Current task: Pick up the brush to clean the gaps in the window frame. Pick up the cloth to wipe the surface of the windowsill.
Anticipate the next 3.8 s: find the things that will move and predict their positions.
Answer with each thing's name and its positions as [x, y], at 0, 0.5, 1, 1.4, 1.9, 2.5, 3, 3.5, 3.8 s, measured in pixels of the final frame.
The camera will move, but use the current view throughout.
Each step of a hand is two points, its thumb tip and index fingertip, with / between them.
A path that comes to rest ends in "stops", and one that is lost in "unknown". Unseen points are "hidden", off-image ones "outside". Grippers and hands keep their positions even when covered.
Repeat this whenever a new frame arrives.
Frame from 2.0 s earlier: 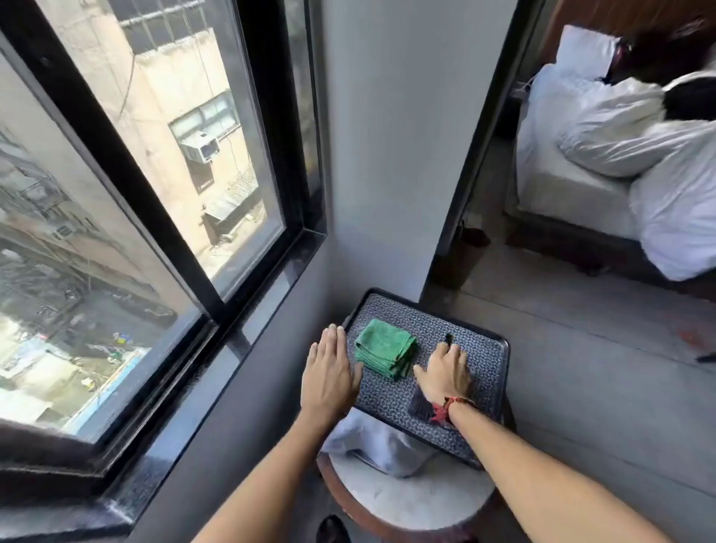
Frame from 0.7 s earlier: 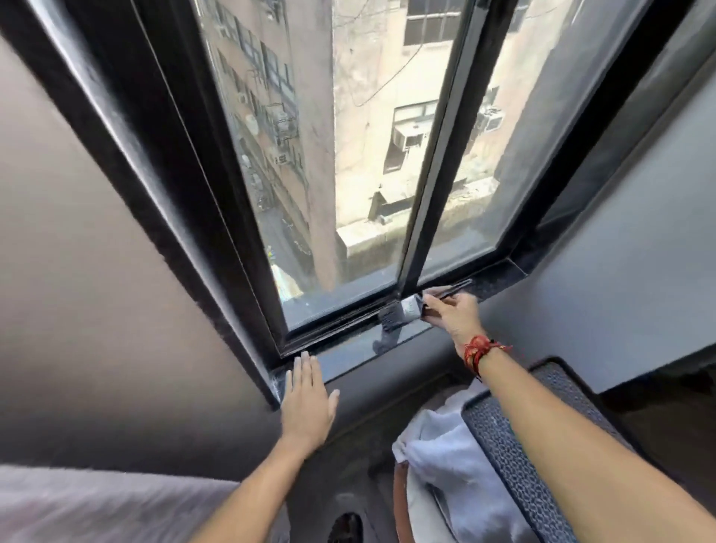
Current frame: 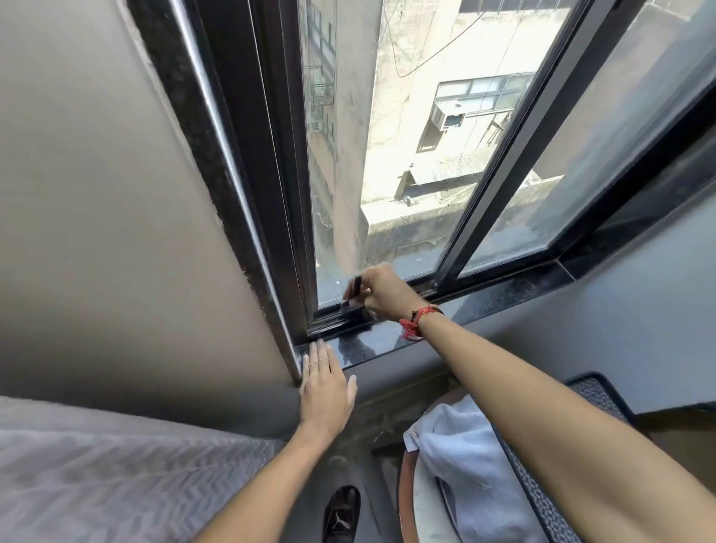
black paintbrush: [355, 296] [413, 280] [336, 300] [388, 288] [350, 305] [469, 302] [461, 304] stops
folded green cloth: [579, 451] [579, 451] [579, 451] [579, 451] [579, 451] [579, 451] [579, 451] [579, 443] [592, 430]
left hand: [352, 380]/[323, 348] [355, 379]/[325, 345] [351, 384]/[323, 350] [353, 381]/[323, 346] [346, 389]/[323, 351] [435, 350]/[433, 315] [472, 368]/[476, 332] [526, 434]/[528, 391] [499, 406]/[499, 367]
right hand: [358, 301]/[350, 298] [421, 276]/[418, 287] [344, 299]/[335, 303] [399, 282]/[394, 294] [362, 301]/[358, 312] [478, 299]/[479, 297] [557, 365]/[549, 342] [580, 437]/[611, 482] [593, 422]/[608, 435]

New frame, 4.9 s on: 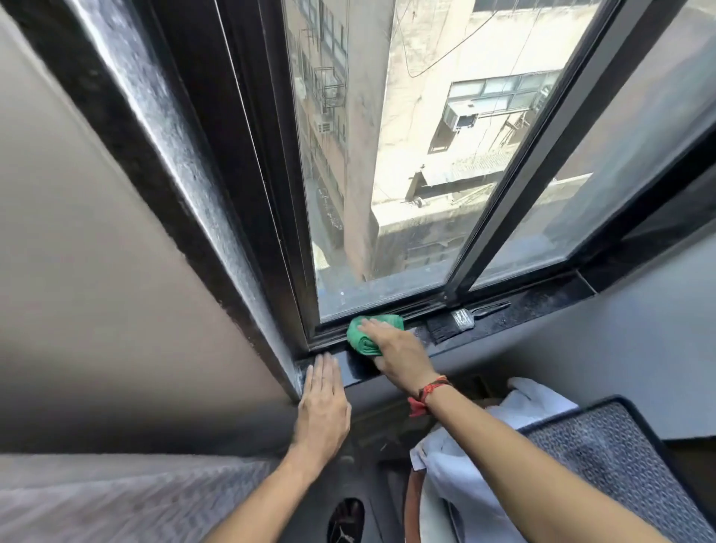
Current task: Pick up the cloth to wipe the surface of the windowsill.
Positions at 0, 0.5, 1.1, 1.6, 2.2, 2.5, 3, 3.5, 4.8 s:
black paintbrush: [469, 318] [469, 318] [469, 318] [469, 318] [469, 318] [469, 318] [469, 318] [469, 318] [534, 294]
folded green cloth: [373, 334] [403, 321] [414, 323] [414, 340] [381, 355] [379, 355] [333, 369] [446, 329] [472, 322]
left hand: [338, 399]/[329, 362] [337, 399]/[328, 358] [338, 397]/[328, 359] [337, 397]/[327, 360] [378, 378]/[382, 340] [377, 380]/[380, 345] [328, 406]/[334, 359] [451, 366]/[449, 320] [481, 343]/[472, 310]
right hand: [378, 354]/[360, 325] [423, 336]/[393, 309] [441, 350]/[405, 311] [434, 369]/[405, 329] [420, 384]/[392, 332] [450, 386]/[437, 333] [449, 377]/[438, 331] [484, 353]/[464, 322] [533, 298]/[543, 297]

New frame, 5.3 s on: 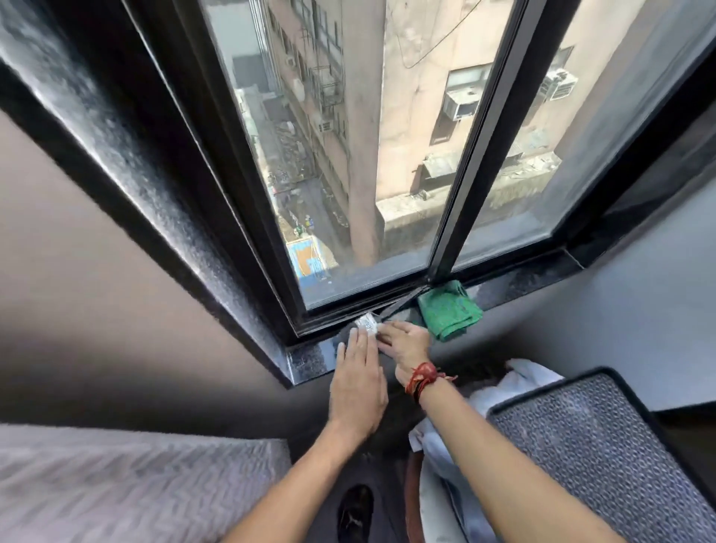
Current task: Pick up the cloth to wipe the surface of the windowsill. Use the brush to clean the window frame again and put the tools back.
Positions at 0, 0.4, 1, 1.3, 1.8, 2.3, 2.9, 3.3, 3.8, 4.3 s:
black paintbrush: [374, 320] [333, 346] [332, 344] [332, 344] [332, 344] [332, 344] [332, 344] [332, 344] [332, 344] [335, 338]
folded green cloth: [449, 310] [449, 310] [472, 293] [546, 265] [529, 271] [467, 300] [567, 393] [590, 443] stops
left hand: [375, 368]/[366, 330] [330, 391]/[319, 350] [414, 337]/[412, 305] [399, 338]/[414, 302] [400, 339]/[418, 301] [396, 336]/[417, 302] [524, 395]/[543, 366] [542, 448]/[560, 418] [367, 381]/[358, 341] [341, 398]/[333, 350]
right hand: [378, 330]/[384, 327] [353, 350]/[350, 356] [460, 309]/[461, 286] [534, 280]/[537, 260] [518, 289]/[517, 263] [481, 299]/[498, 319] [569, 395]/[580, 399] [597, 448]/[653, 460] [400, 337]/[411, 336] [372, 325]/[386, 320]

